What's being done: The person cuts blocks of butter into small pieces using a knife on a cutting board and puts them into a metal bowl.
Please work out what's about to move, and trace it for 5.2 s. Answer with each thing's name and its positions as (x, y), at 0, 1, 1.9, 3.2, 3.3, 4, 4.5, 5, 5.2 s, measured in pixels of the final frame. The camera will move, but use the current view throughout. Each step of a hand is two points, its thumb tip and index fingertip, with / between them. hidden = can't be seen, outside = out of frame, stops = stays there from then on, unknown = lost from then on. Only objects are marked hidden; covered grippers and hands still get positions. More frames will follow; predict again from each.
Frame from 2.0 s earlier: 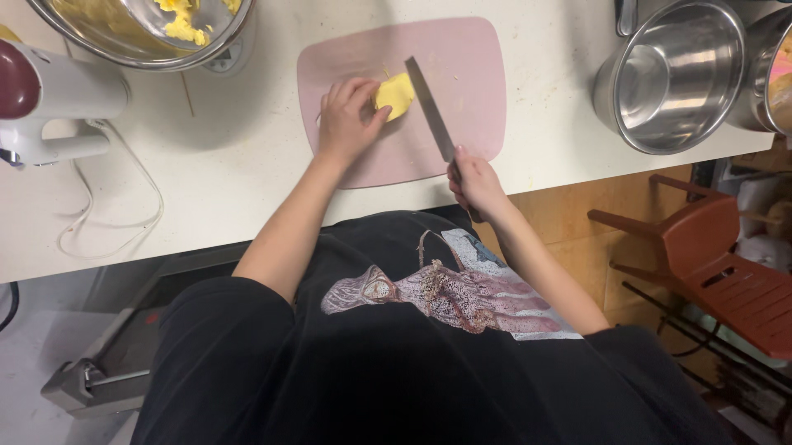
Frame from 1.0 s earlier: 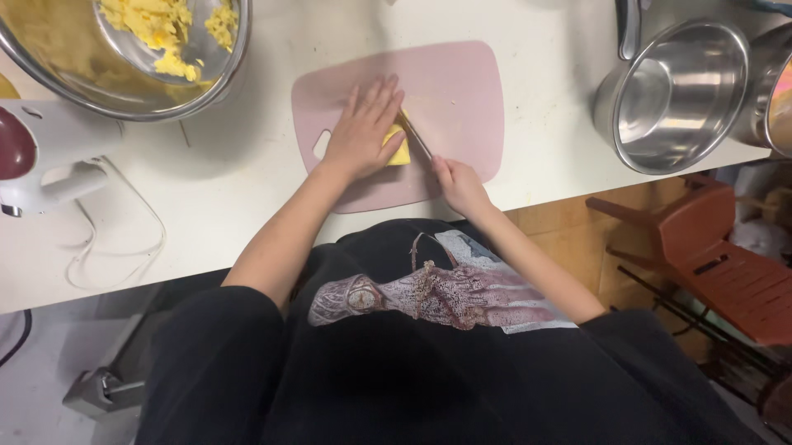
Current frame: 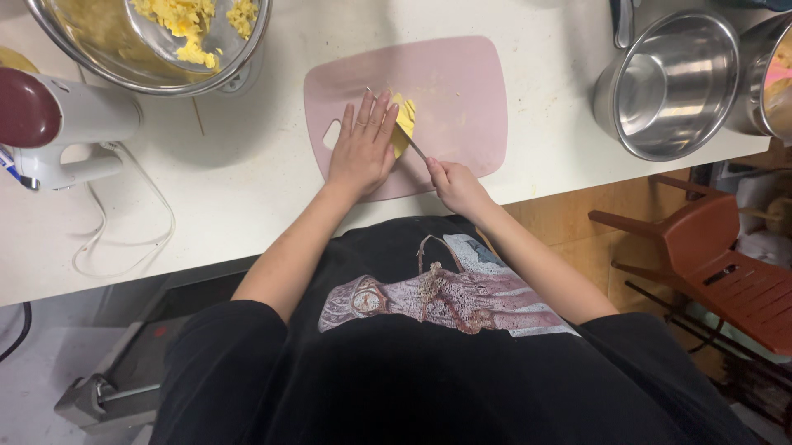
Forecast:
kitchen knife with wooden handle: (411, 142) (400, 154) (399, 147) (469, 134) (474, 138) (457, 142) (439, 147) (433, 155) (438, 156)
yellow butter chunk: hidden hidden hidden (375, 123) (376, 123) (406, 180) (410, 217) stops
left hand: (391, 151)/(392, 108) (415, 111)/(403, 75) (411, 103)/(396, 58) (384, 129)/(375, 94) (389, 123)/(386, 86) (416, 166)/(399, 144) (411, 164)/(391, 136) (399, 167)/(396, 121) (404, 169)/(397, 118)
right hand: (429, 160)/(436, 185) (415, 162)/(438, 183) (413, 153)/(440, 171) (483, 149)/(484, 182) (488, 155)/(490, 188) (477, 159)/(488, 182) (461, 155)/(473, 182) (450, 161)/(475, 177) (449, 156)/(473, 172)

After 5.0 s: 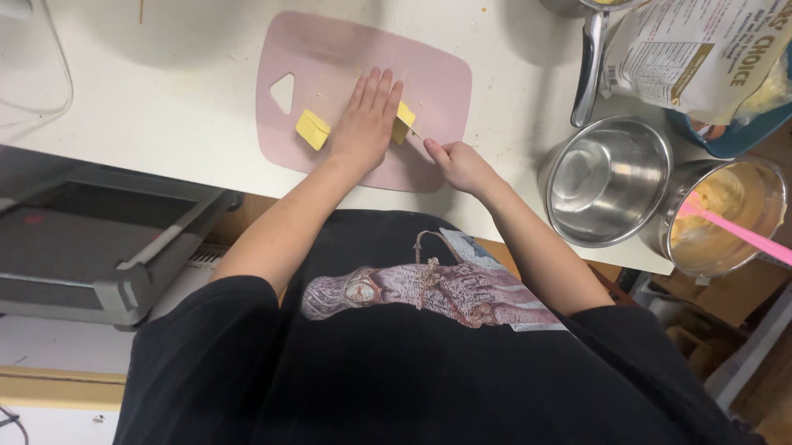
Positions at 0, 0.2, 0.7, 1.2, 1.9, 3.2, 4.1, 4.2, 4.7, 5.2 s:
kitchen knife with wooden handle: (413, 132) (417, 135) (411, 121) (416, 120) (406, 125) (407, 129) (406, 131) (407, 133) (421, 124) (450, 121)
yellow butter chunk: (402, 121) (402, 121) (402, 121) (402, 121) (402, 121) (402, 121) (402, 121) (402, 121) (402, 121) (378, 139)
left hand: (379, 128)/(395, 80) (382, 131)/(396, 78) (396, 125)/(398, 68) (392, 129)/(402, 75) (388, 125)/(386, 73) (384, 131)/(380, 79) (381, 138)/(384, 85) (383, 139)/(386, 90) (372, 119)/(366, 72) (386, 114)/(382, 89)
right hand: (428, 142)/(442, 170) (428, 137)/(441, 165) (426, 133)/(441, 163) (427, 126)/(443, 159) (414, 132)/(429, 155) (419, 141)/(437, 165) (420, 143)/(436, 171) (419, 144)/(435, 169) (441, 139)/(451, 174) (465, 133)/(470, 171)

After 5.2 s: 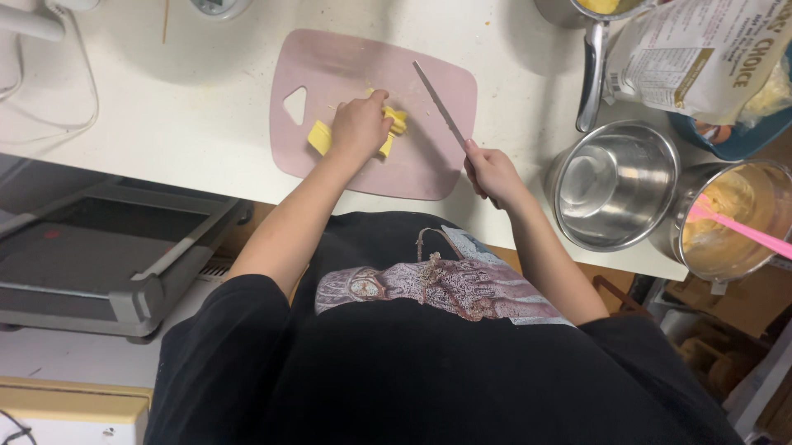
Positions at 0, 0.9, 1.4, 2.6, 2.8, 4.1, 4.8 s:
kitchen knife with wooden handle: (453, 127) (426, 138) (426, 145) (430, 144) (425, 140) (428, 137) (418, 146)
left hand: (391, 121)/(387, 98) (385, 126)/(389, 87) (396, 148)/(404, 99) (395, 144)/(401, 90) (395, 146)/(402, 95) (401, 145)/(405, 96) (385, 145)/(392, 96)
right hand: (468, 139)/(473, 176) (442, 152)/(450, 180) (441, 152)/(450, 176) (445, 150)/(455, 175) (441, 149)/(449, 172) (444, 149)/(455, 180) (434, 154)/(445, 187)

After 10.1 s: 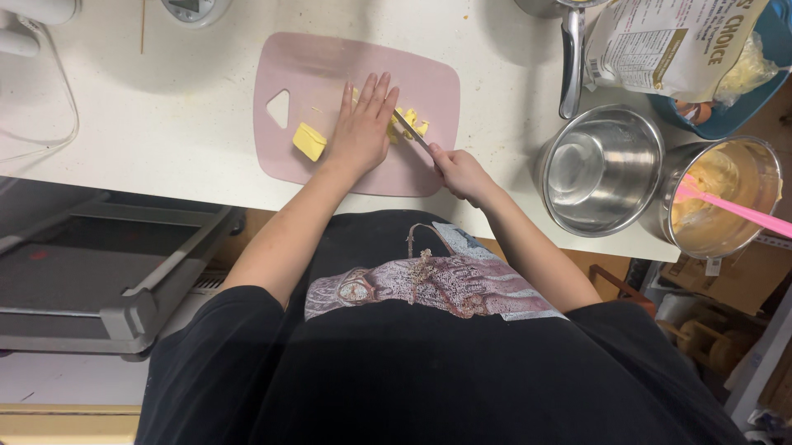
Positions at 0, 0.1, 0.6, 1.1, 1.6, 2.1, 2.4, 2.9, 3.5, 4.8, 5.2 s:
kitchen knife with wooden handle: (416, 135) (414, 134) (413, 138) (443, 139) (415, 136) (395, 129) (390, 90) outside (392, 71) (389, 111) (387, 113)
bunch of chopped butter pieces: (408, 125) (408, 125) (408, 125) (408, 125) (396, 123) (377, 106) (371, 50) outside outside hidden hidden
left hand: (382, 132)/(393, 88) (382, 135)/(391, 90) (389, 131)/(386, 85) (405, 126)/(381, 94) (379, 131)/(355, 107) (376, 118)/(366, 88) (360, 77)/(339, 22) outside outside (355, 119)/(366, 75) (352, 118)/(372, 81)
right hand: (432, 145)/(442, 179) (431, 145)/(440, 178) (432, 146)/(441, 180) (463, 151)/(449, 182) (439, 142)/(435, 179) (420, 131)/(419, 167) (416, 100)/(408, 139) outside/(283, 7) (409, 91)/(385, 125) (405, 126)/(412, 155) (402, 124)/(415, 149)

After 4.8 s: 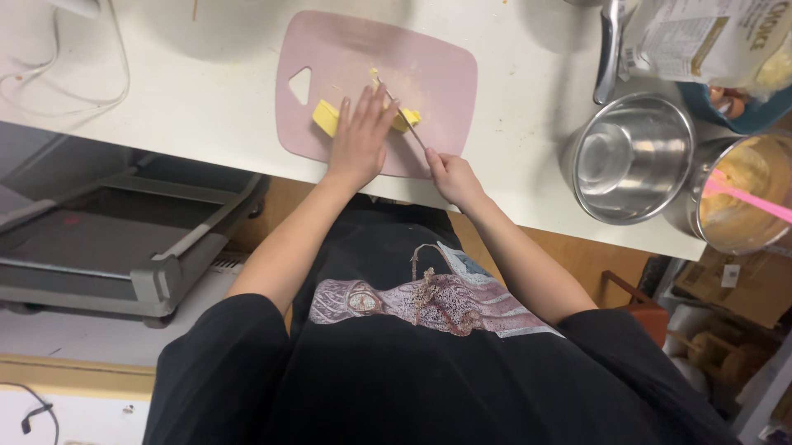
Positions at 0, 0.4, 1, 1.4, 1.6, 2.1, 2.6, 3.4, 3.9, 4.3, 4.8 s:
kitchen knife with wooden handle: (415, 133) (412, 135) (402, 128) (396, 137) (396, 143) (401, 133) (403, 140) (400, 145) (407, 129) (407, 129) (412, 133)
left hand: (378, 142)/(391, 100) (375, 141)/(398, 104) (369, 143)/(388, 99) (358, 149)/(387, 108) (361, 147)/(391, 108) (365, 152)/(394, 105) (367, 145)/(395, 106) (366, 149)/(390, 102) (374, 135)/(398, 94) (372, 140)/(395, 95) (395, 136)/(403, 102)
right hand: (430, 150)/(436, 179) (426, 149)/(439, 173) (413, 150)/(422, 170) (406, 151)/(418, 177) (407, 151)/(415, 172) (413, 150)/(423, 174) (414, 151)/(421, 171) (413, 150)/(423, 174) (420, 143)/(427, 168) (417, 143)/(424, 168) (423, 145)/(433, 175)

